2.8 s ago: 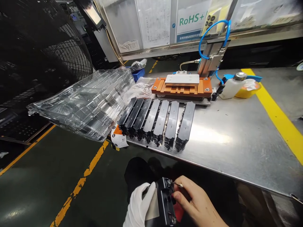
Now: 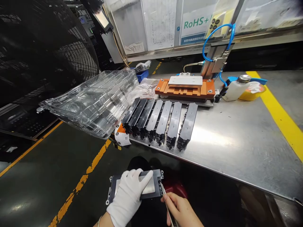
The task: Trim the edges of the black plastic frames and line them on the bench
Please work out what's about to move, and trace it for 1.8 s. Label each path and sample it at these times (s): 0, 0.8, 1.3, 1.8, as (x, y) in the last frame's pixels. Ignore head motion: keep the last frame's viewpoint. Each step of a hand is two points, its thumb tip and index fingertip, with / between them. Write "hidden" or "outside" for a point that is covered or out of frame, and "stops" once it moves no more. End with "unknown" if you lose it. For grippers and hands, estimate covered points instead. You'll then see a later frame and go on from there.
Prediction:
metal utility knife: (168, 205) (181, 186) (179, 184) (172, 202)
left hand: (135, 186)/(151, 171) (134, 188)/(151, 173) (133, 199)/(153, 181) (130, 193)/(150, 173)
right hand: (162, 193)/(160, 204) (173, 189)/(166, 179) (174, 188)/(165, 180) (166, 193)/(164, 207)

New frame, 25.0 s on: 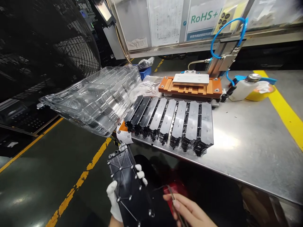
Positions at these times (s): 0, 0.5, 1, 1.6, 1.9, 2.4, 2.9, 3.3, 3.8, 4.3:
black plastic frame with window: (131, 188) (162, 198) (161, 200) (161, 197) (162, 199) (155, 193) (156, 192) (152, 187) (136, 185) (138, 186)
metal utility knife: (175, 204) (184, 184) (182, 187) (176, 189) (181, 175) (179, 184) (177, 193) (176, 188) (170, 203) (175, 184)
left hand: (116, 181)/(134, 167) (155, 209)/(153, 181) (151, 203)/(154, 182) (156, 212)/(152, 180) (153, 209)/(153, 182) (147, 200)/(148, 178) (148, 199)/(148, 176) (141, 196)/(147, 173) (134, 187)/(151, 171) (136, 190)/(152, 172)
right hand: (173, 200)/(163, 200) (176, 188)/(174, 187) (173, 190)/(184, 198) (177, 186)/(172, 191) (181, 178)/(175, 186) unknown

